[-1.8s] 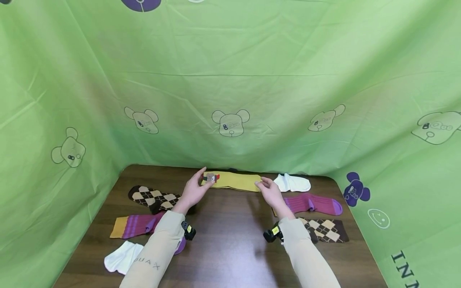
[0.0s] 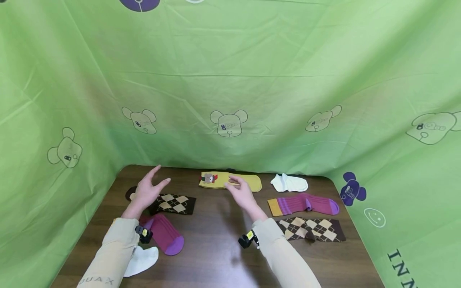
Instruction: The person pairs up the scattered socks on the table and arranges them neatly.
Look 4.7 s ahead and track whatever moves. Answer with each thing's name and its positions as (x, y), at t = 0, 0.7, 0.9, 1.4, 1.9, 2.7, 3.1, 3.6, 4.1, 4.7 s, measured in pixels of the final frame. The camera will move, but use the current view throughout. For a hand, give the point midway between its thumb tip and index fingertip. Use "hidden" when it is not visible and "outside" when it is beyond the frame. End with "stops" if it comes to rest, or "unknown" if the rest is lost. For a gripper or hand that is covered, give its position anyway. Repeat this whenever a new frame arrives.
brown argyle sock: (164, 202) (164, 202) (164, 202) (166, 201) (176, 203) (176, 203) (176, 204) (178, 206) (184, 200) (197, 195)
left hand: (166, 171) (146, 178) (147, 188) (154, 197) (156, 194) unknown
right hand: (231, 181) (211, 186) (206, 193) (202, 201) (209, 204) (209, 211) (209, 211) (206, 211) (213, 201) (226, 193)

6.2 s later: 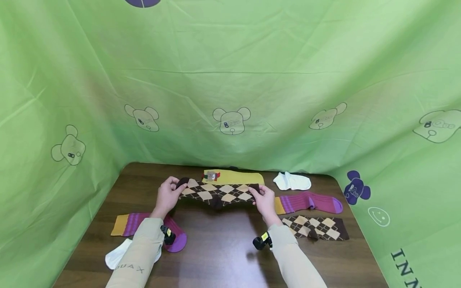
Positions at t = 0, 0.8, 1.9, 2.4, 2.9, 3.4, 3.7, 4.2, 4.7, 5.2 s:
brown argyle sock: (218, 194) (226, 196) (230, 199) stops
left hand: (186, 185) (196, 188) (197, 191) (199, 192) (199, 193) (199, 191) (199, 189) (200, 184) (205, 182) (215, 184)
right hand: (255, 189) (264, 189) (269, 196) (271, 196) (268, 198) (266, 200) (267, 197) (270, 192) (276, 190) (284, 189)

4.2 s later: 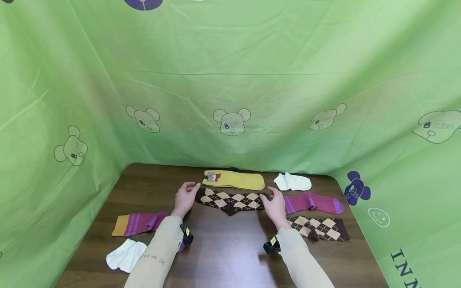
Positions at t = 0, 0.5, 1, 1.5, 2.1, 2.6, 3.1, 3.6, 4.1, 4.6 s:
brown argyle sock: (313, 228) (313, 228) (313, 228) (313, 228) (313, 228) (313, 228) (313, 228) (310, 229) (304, 229) (300, 231)
left hand: (200, 184) (206, 182) (216, 184) (229, 188) (247, 200) (264, 211) (278, 221) (289, 234) (278, 229) (274, 238)
right hand: (270, 192) (276, 191) (284, 189) (298, 192) (319, 200) (336, 209) (344, 217) (343, 225) (336, 224) (332, 226)

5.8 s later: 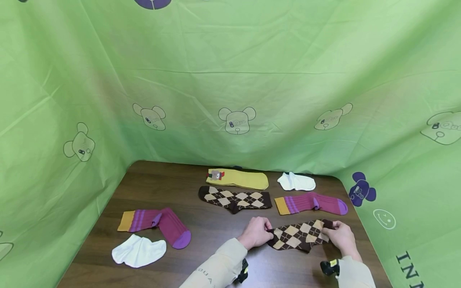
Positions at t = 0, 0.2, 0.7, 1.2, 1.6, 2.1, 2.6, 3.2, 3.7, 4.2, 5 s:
brown argyle sock: (301, 235) (300, 235) (298, 233) (297, 230) (294, 227) (288, 220) (284, 215) (277, 211) (271, 208) (262, 203) (250, 200)
left hand: (276, 236) (276, 234) (273, 227) (270, 221) (265, 215) (259, 204) (254, 201) (245, 196) (240, 194) (232, 189) (220, 185)
right hand: (332, 231) (332, 231) (332, 227) (336, 226) (336, 227) (331, 225) (326, 221) (317, 215) (311, 211) (303, 208) (290, 206)

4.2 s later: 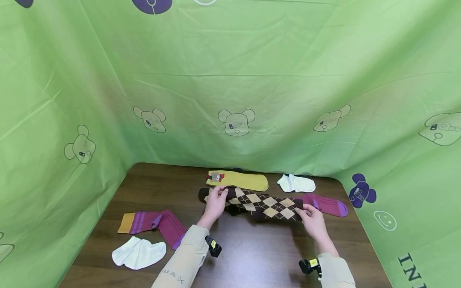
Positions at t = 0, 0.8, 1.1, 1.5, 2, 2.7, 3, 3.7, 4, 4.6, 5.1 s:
brown argyle sock: (262, 205) (250, 202) (246, 201) (239, 199) (237, 200) stops
left hand: (232, 191) (220, 186) (216, 185) (210, 184) (209, 186) (210, 191) (209, 192) (206, 196) (206, 194) stops
right hand: (303, 210) (290, 207) (285, 204) (280, 202) (277, 202) (275, 202) (273, 205) stops

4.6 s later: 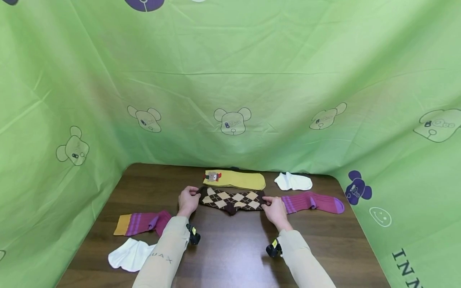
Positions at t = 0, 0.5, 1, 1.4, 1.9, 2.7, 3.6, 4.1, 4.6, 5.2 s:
left hand: (202, 193) (201, 193) (204, 186) (206, 185) (210, 184) (210, 183) (199, 182) (188, 181) (181, 181) (163, 176)
right hand: (269, 202) (268, 203) (274, 198) (283, 198) (289, 198) (284, 195) (269, 192) (258, 192) (244, 191) (226, 189)

